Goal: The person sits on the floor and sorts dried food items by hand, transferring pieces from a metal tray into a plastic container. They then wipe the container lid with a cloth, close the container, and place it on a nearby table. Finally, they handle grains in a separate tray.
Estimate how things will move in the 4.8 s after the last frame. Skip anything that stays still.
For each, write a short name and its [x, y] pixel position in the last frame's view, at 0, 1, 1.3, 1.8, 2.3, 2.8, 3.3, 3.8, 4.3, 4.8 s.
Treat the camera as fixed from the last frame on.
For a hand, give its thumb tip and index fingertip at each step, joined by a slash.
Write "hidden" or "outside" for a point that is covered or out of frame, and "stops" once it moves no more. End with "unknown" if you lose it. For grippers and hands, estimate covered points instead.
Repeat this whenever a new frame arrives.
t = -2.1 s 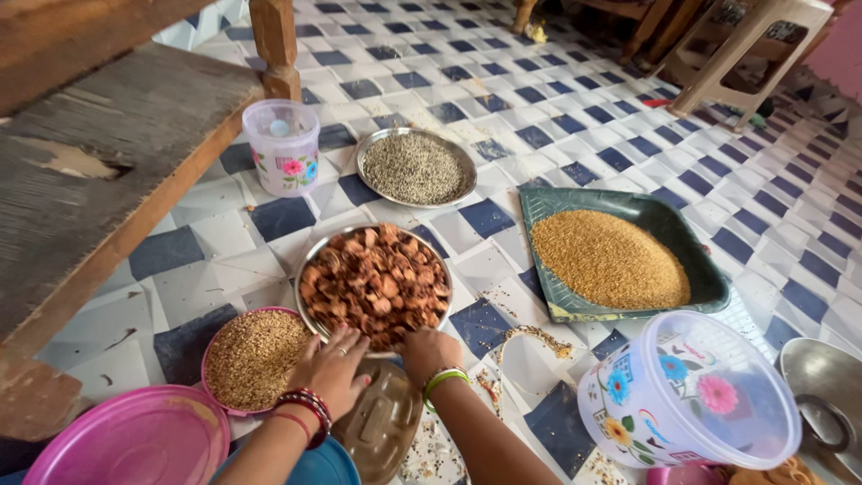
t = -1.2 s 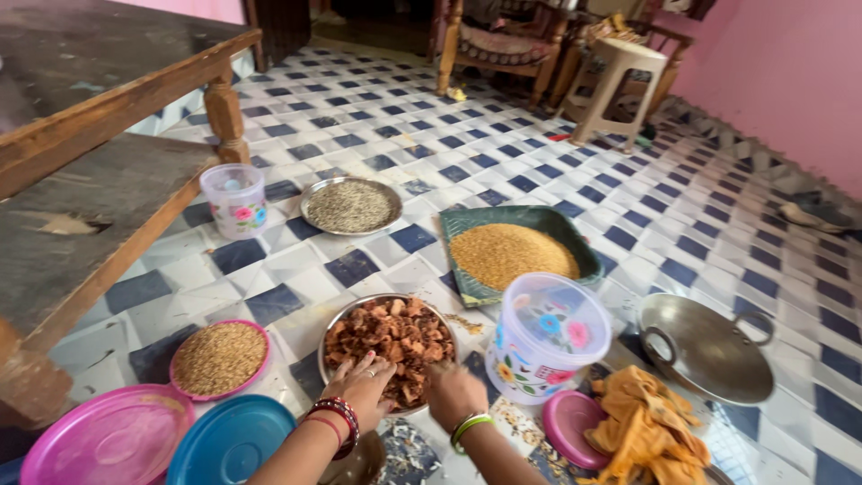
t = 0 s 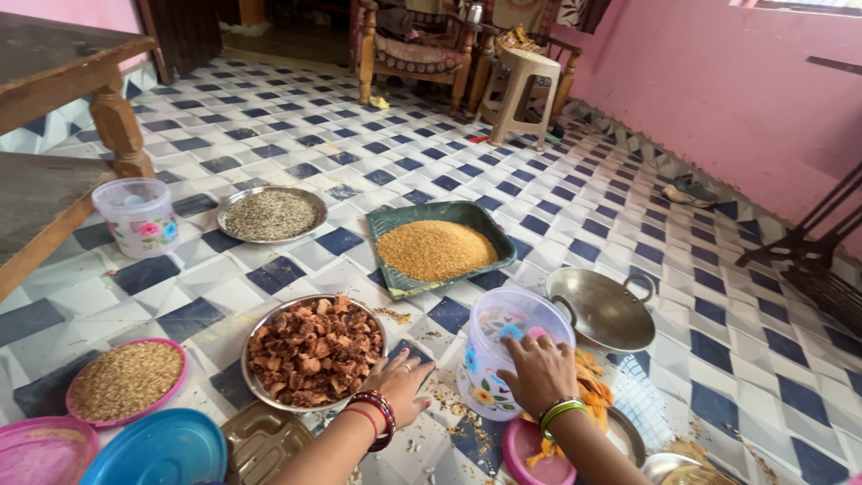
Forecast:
handful of dried brown food pieces: hidden [323, 339] [326, 340] [326, 341] [318, 317] [422, 287] [507, 335] [479, 322] [488, 313] [511, 372]
left hand: [427, 404]/[430, 364] [299, 378]/[321, 329] [303, 367]/[321, 328] [303, 359]/[322, 331] [297, 337]/[314, 313] [410, 303]/[411, 273] [494, 330]/[495, 303] [493, 332]/[496, 303] [489, 329]/[495, 307] [494, 359]/[510, 351]
right hand: [501, 370]/[505, 337] [331, 378]/[335, 318] [333, 372]/[339, 323] [334, 367]/[336, 328] [322, 340]/[324, 309] [415, 309]/[424, 274] [505, 365]/[506, 338] [494, 400]/[482, 394] [492, 379]/[484, 363] [528, 363]/[522, 360]

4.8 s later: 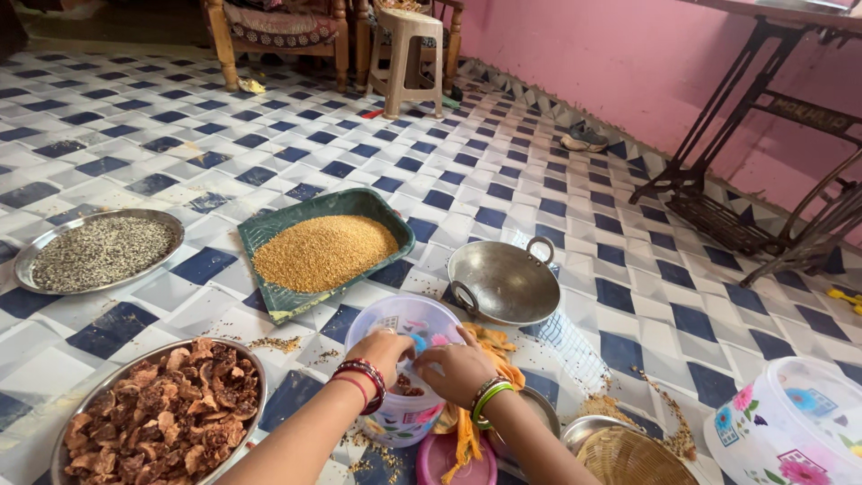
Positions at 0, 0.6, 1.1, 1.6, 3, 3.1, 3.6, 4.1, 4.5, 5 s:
large floral plastic container: [405, 375] [405, 375] [405, 375] [405, 375] [405, 375] [405, 375] [405, 375] [405, 375] [405, 375] [382, 359]
handful of dried brown food pieces: hidden hidden hidden [160, 395] [164, 366] [181, 350] [379, 322] [421, 382] hidden hidden
left hand: [391, 368]/[409, 355] [394, 364]/[406, 347] [206, 423]/[201, 386] [154, 442]/[139, 369] [161, 392]/[154, 353] [179, 374]/[174, 338] [374, 352]/[372, 308] [398, 403]/[417, 368] [398, 395]/[410, 372] [260, 397]/[263, 384]
right hand: [421, 371]/[417, 367] [420, 371]/[418, 369] [244, 398]/[240, 375] [165, 437]/[186, 358] [166, 388]/[173, 342] [182, 375]/[191, 329] [374, 349]/[387, 307] [440, 404]/[429, 368] [427, 402]/[423, 376] [388, 352]/[390, 347]

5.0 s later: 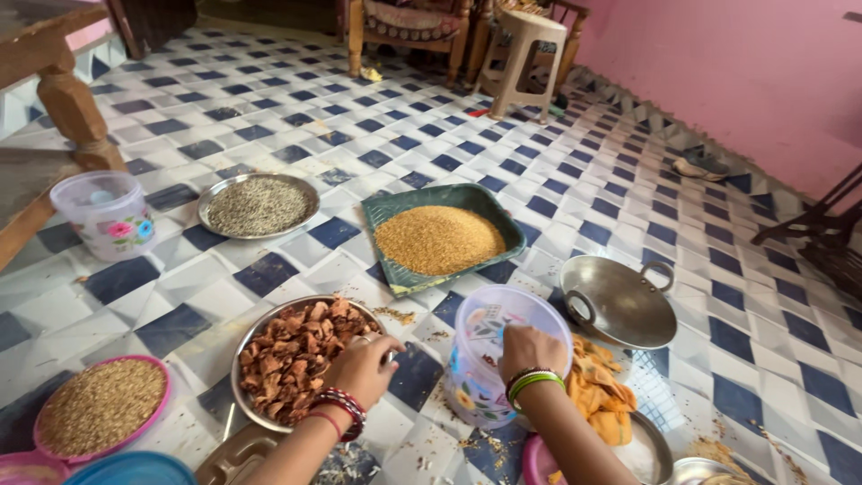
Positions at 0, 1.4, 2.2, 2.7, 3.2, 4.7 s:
large floral plastic container: [505, 356] [499, 378] stops
handful of dried brown food pieces: hidden [331, 377] [333, 368] [393, 321] [508, 363] hidden
left hand: [395, 365]/[398, 354] [312, 418]/[319, 362] [306, 375]/[320, 365] [370, 325]/[372, 315] [493, 352]/[508, 342] [291, 425]/[289, 370]
right hand: [512, 350]/[512, 347] [337, 416]/[338, 344] [330, 386]/[335, 359] [385, 337]/[392, 310] [510, 388]/[507, 355] [305, 420]/[321, 353]

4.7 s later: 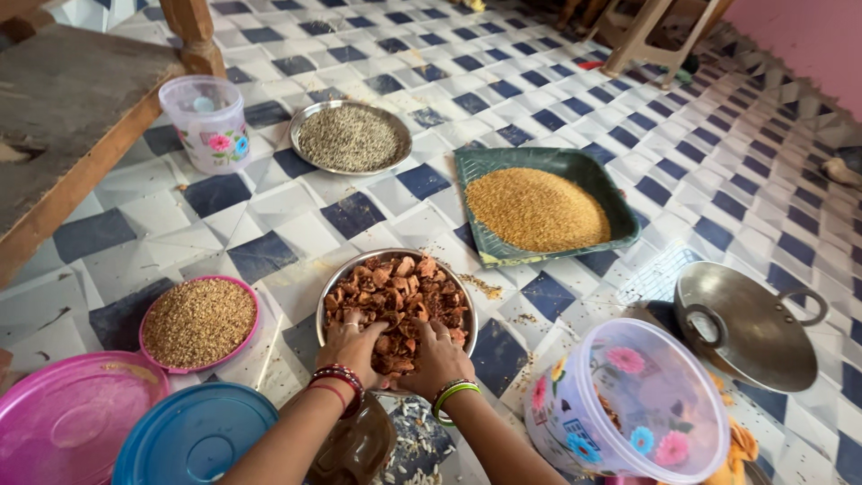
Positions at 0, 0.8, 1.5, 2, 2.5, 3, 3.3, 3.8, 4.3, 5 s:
handful of dried brown food pieces: [396, 349] [395, 355] [409, 327] [574, 312] [642, 403] hidden hidden hidden hidden hidden
left hand: [382, 388]/[383, 329] [372, 383]/[387, 344] [386, 341]/[395, 317] [551, 321]/[559, 295] [609, 411]/[627, 393] [621, 404]/[640, 388] [510, 365]/[523, 346] [380, 346]/[377, 301] [370, 342]/[369, 294] [373, 351]/[382, 309]
right hand: [396, 386]/[416, 319] [392, 389]/[400, 329] [410, 351]/[419, 308] [568, 349]/[592, 296] [643, 440]/[651, 390] [641, 420]/[643, 392] [546, 366]/[551, 337] [403, 353]/[415, 294] [387, 351]/[403, 285] [394, 357]/[398, 292]

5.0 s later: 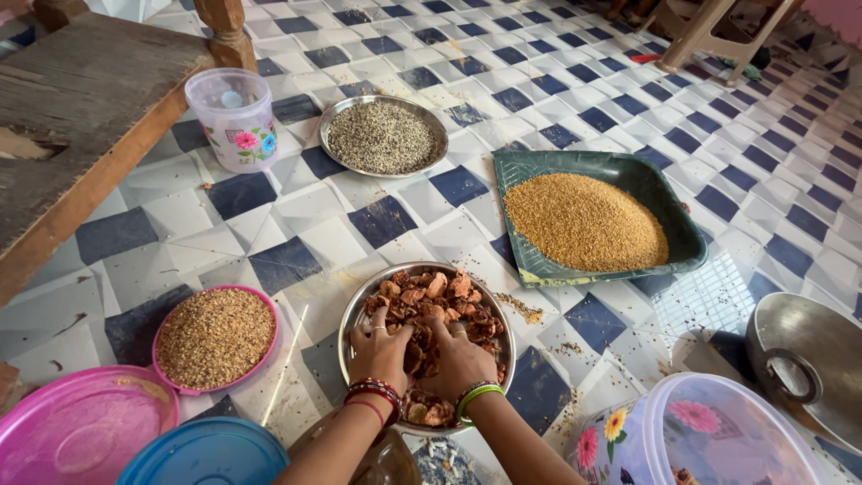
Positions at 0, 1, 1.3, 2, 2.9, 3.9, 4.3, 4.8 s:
handful of dried brown food pieces: [422, 348] [513, 336] [697, 421] outside hidden hidden hidden hidden
handful of dried brown food pieces: hidden hidden hidden hidden [410, 383] [420, 371] [472, 351] [719, 439]
left hand: [398, 381]/[410, 333] [473, 355]/[517, 310] [661, 438]/[711, 393] [659, 475]/[698, 466] [392, 417]/[386, 339] [408, 394]/[414, 352] [457, 381]/[466, 330] [679, 468]/[706, 415]
right hand: [421, 391]/[429, 315] [517, 360]/[533, 319] [692, 444]/[716, 403] outside/[705, 481] [436, 412]/[449, 372] [422, 392]/[431, 361] [478, 382]/[491, 343] [720, 475]/[747, 445]

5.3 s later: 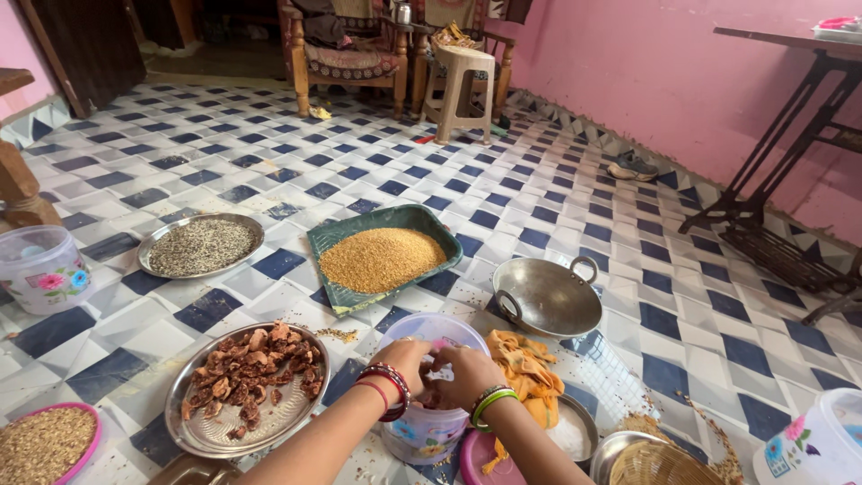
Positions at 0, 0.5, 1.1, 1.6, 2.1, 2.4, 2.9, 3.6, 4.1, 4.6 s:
handful of dried brown food pieces: hidden hidden [241, 365] [244, 373] [242, 370] [240, 346] [366, 316] [434, 397] hidden hidden
left hand: [421, 386]/[433, 354] [360, 363]/[363, 335] [230, 396]/[225, 354] [225, 406]/[235, 362] [232, 390]/[231, 364] [226, 374]/[229, 342] [358, 337]/[356, 301] [432, 383]/[432, 354] [282, 364]/[286, 340] [244, 389]/[231, 342]
right hand: [434, 384]/[437, 367] [376, 341]/[378, 327] [245, 393]/[259, 343] [239, 409]/[260, 345] [249, 390]/[253, 357] [249, 369]/[252, 337] [374, 335]/[383, 304] [441, 371]/[440, 351] [311, 362]/[312, 341] [257, 381]/[266, 320]

